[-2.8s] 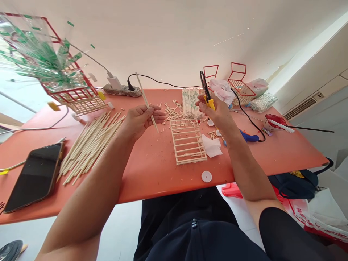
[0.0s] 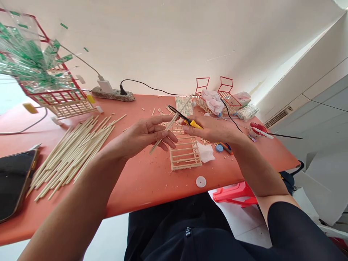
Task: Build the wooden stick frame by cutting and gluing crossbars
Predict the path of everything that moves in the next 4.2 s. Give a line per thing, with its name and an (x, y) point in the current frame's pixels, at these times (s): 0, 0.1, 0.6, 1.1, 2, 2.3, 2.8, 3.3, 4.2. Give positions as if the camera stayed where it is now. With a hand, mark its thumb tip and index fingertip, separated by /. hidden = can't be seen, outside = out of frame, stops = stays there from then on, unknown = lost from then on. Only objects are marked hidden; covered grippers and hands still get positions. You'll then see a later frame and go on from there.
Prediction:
yellow-handled wire cutters: (188, 120) (187, 120) (177, 115) (161, 110) (206, 104) (214, 105) (248, 123) (269, 146) (266, 152)
thin wooden stick: (170, 125) (170, 125) (162, 117) (150, 113) (141, 116) (140, 119) (141, 116) (162, 116) (181, 135)
short wooden stick piece: hidden hidden hidden hidden (139, 114) (139, 116) (140, 114) (164, 114) (187, 138)
left hand: (175, 132)/(179, 119) (174, 132)/(179, 119) (164, 125)/(169, 113) (151, 122)/(156, 109) (149, 116)/(146, 116) (148, 120)/(144, 119) (149, 118)/(143, 117) (161, 122)/(161, 121) (180, 135)/(182, 139)
right hand: (175, 131)/(187, 132) (175, 131)/(186, 132) (169, 123)/(177, 125) (158, 117)/(174, 119) (197, 108)/(199, 111) (204, 109)/(204, 112) (235, 122)/(237, 121) (260, 149)/(265, 151) (260, 143)/(258, 140)

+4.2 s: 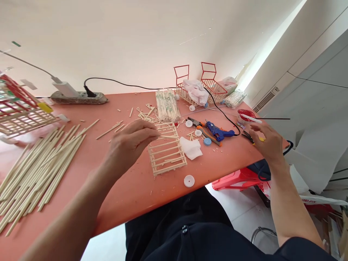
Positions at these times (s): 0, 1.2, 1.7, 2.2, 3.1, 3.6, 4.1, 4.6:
blue hot glue gun: (219, 132) (219, 132) (219, 132) (219, 132) (242, 82) (183, 96) (172, 106) (171, 108)
thin wooden stick: (158, 135) (120, 142) (116, 127) (108, 128) (111, 125) (110, 123) stops
short wooden stick piece: (166, 136) (170, 131) (156, 142) (136, 137) (133, 135) stops
left hand: (156, 134)/(160, 139) (137, 122)/(137, 121) (156, 132)/(150, 136) (140, 122)/(137, 129) (141, 120)/(140, 126) stops
right hand: (249, 129)/(247, 126) (171, 144)/(183, 145) (152, 157)/(168, 156) (224, 128)/(216, 119) (228, 98)/(225, 97) (179, 107)/(183, 112) (170, 117)/(170, 121) (169, 119)/(173, 125)

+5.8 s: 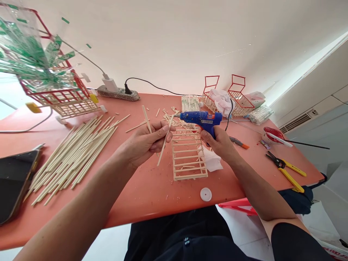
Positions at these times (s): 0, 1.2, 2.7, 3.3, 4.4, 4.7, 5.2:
blue hot glue gun: (202, 120) (206, 121) (196, 140) stops
thin wooden stick: (148, 124) (146, 122) (136, 120) stops
short wooden stick piece: (165, 141) (164, 138) (153, 124) stops
left hand: (176, 127)/(174, 132) (172, 125)/(171, 130) (151, 113)/(151, 117) (148, 114)/(150, 117) (149, 114)/(150, 117) (151, 113)/(150, 117) (152, 111)/(149, 117)
right hand: (199, 129)/(204, 137) (203, 129)/(199, 136) (194, 149)/(199, 150) stops

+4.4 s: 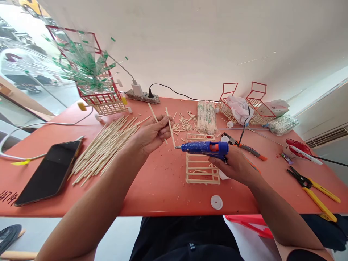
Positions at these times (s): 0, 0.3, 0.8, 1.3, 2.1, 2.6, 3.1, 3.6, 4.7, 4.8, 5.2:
blue hot glue gun: (207, 149) (207, 148) (207, 147) (223, 131) (235, 122) (242, 133) (235, 140) (237, 139) (242, 141) (242, 141) (238, 142)
thin wooden stick: (158, 123) (157, 122) (157, 123) (161, 125) (176, 127) (169, 126) (173, 129) stops
short wooden stick piece: (171, 128) (170, 127) (170, 127) (174, 134) (188, 140) (181, 133) (182, 136) stops
left hand: (168, 118)/(170, 121) (170, 117)/(169, 121) (171, 116)/(169, 121) (176, 122)/(174, 127) (196, 127)/(189, 133) (183, 120)/(184, 127) (190, 127)/(181, 130) (187, 126)/(179, 129) (188, 127)/(182, 132) stops
right hand: (206, 156)/(212, 160) (206, 156)/(211, 158) (206, 156)/(213, 159) (217, 140)/(219, 146) (237, 130)/(228, 138) (246, 138)/(247, 150) (238, 145)/(243, 157) (239, 144)/(246, 156) (245, 145)/(251, 160) (245, 146)/(253, 161) (239, 147)/(252, 161)

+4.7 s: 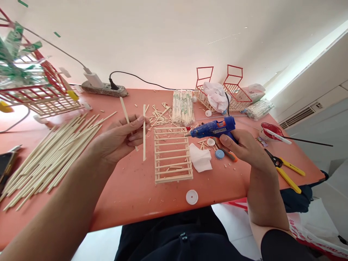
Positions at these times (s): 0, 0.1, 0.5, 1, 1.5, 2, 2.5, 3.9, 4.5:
blue hot glue gun: (214, 129) (214, 130) (211, 131) (211, 131) (211, 133) (212, 134) (212, 135) (213, 136) (213, 142)
short wooden stick piece: (144, 133) (144, 132) (144, 133) (143, 133) (139, 128) (142, 130) (141, 130) (140, 128) (139, 128)
left hand: (150, 119)/(147, 126) (151, 120)/(147, 126) (149, 119)/(147, 126) (149, 119)/(146, 126) (143, 115)/(138, 121) (147, 118)/(144, 124) (145, 118)/(143, 123) (141, 117)/(141, 121) (141, 116)/(141, 121)
right hand: (216, 134)/(225, 148) (215, 135)/(227, 149) (211, 136)/(226, 149) (211, 137)/(227, 148) (211, 138)/(227, 149) (213, 139)/(229, 151) (213, 141)/(232, 151) (213, 142)/(234, 151) (213, 147)/(234, 157)

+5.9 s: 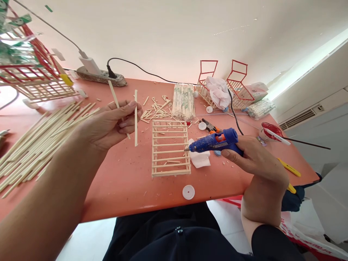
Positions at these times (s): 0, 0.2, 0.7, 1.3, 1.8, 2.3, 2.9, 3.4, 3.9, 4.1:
blue hot glue gun: (215, 142) (216, 146) (215, 148) (216, 148) (221, 162) stops
right hand: (216, 148)/(237, 156) (216, 152)/(236, 158) (216, 155)/(225, 160) (218, 155)/(231, 161) (221, 175)/(219, 169) (219, 175)/(217, 169) (218, 176)/(215, 164) (219, 175)/(215, 162) (220, 175)/(216, 160) (223, 175)/(219, 163)

